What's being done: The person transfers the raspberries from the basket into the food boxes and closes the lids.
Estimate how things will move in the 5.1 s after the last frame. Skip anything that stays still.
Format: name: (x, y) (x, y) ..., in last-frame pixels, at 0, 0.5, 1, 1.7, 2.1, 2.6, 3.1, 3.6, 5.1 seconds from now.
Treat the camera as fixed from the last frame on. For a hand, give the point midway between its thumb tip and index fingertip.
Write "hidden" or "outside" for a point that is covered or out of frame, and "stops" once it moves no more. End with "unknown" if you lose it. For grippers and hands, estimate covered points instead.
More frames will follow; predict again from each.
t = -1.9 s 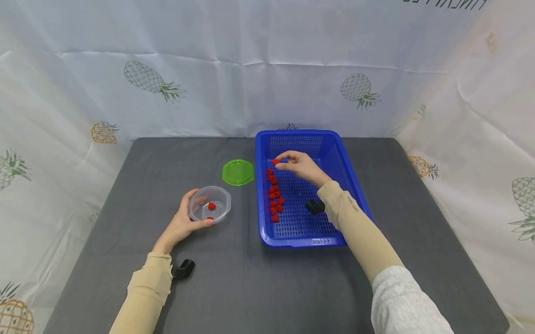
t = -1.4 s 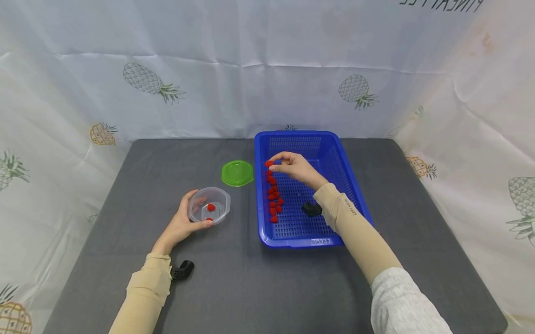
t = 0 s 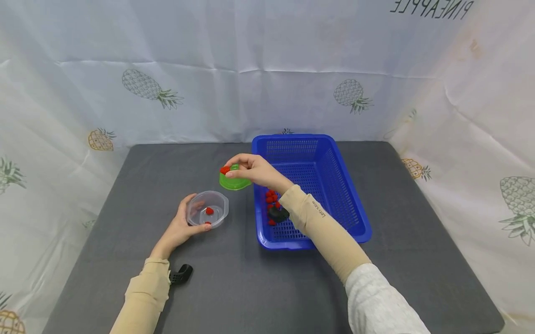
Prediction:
red raspberry: (225, 170) (206, 174) (200, 176) (195, 190) (196, 193) (197, 196) (199, 199) (200, 202) (201, 215)
right hand: (224, 171) (206, 177) (198, 180) (193, 191) (194, 196) (195, 200) (198, 203) (199, 206) (191, 197)

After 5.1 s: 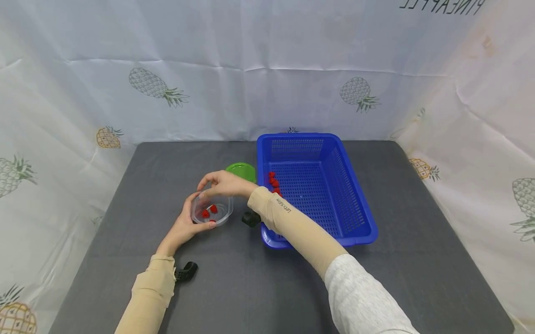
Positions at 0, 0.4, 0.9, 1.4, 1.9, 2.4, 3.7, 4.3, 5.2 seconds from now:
right hand: (196, 195) (197, 188) (212, 180) (231, 173) (248, 173) (261, 173) (275, 183) stops

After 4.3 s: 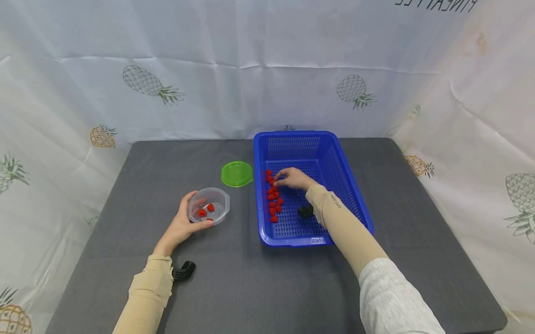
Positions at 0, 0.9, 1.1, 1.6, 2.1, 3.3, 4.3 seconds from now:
red raspberry: (273, 183) (273, 183) (271, 183) (271, 183) (268, 173) (259, 149) (220, 159)
right hand: (273, 184) (269, 185) (269, 185) (270, 184) (268, 174) (259, 152) (219, 160)

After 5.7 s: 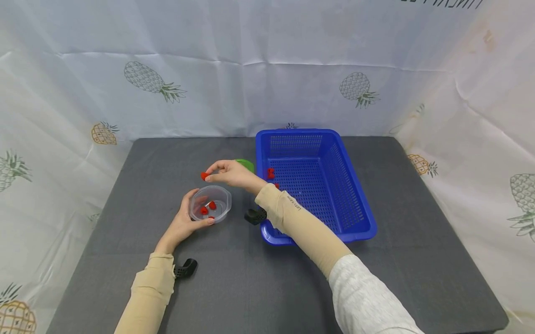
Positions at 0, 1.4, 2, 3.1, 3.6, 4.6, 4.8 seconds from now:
red raspberry: (205, 175) (204, 194) (205, 195) (209, 204) stops
right hand: (203, 178) (201, 197) (202, 196) (200, 195) (199, 189) (225, 177) (231, 175)

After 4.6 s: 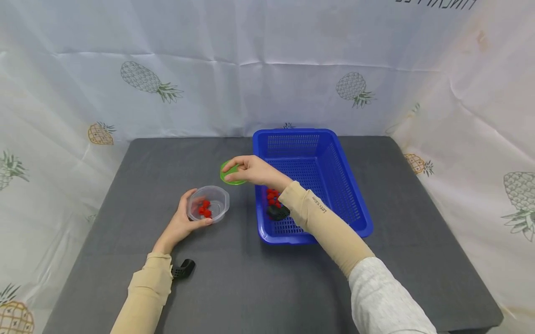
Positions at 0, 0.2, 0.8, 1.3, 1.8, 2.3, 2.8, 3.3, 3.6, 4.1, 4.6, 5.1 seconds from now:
red raspberry: (273, 185) (273, 185) (273, 185) (273, 185) (273, 185) (273, 185) (273, 185) (273, 185) (273, 185) (273, 185) (273, 181) (273, 172)
right hand: (222, 176) (228, 175) (242, 171) (260, 165) (269, 166) (270, 179) (273, 183) (275, 187) (274, 187) (274, 187) (274, 182) (274, 174)

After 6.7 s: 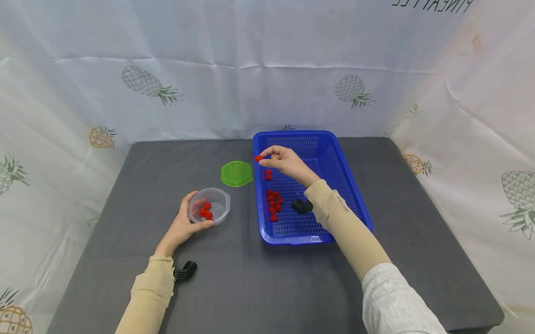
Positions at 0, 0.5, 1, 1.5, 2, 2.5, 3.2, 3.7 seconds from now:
red raspberry: (259, 159) (245, 158) (234, 156) (218, 161) (206, 173) (201, 179) (198, 190) (202, 193)
right hand: (259, 160) (246, 159) (234, 156) (218, 162) (206, 175) (199, 180) (196, 192) (200, 195)

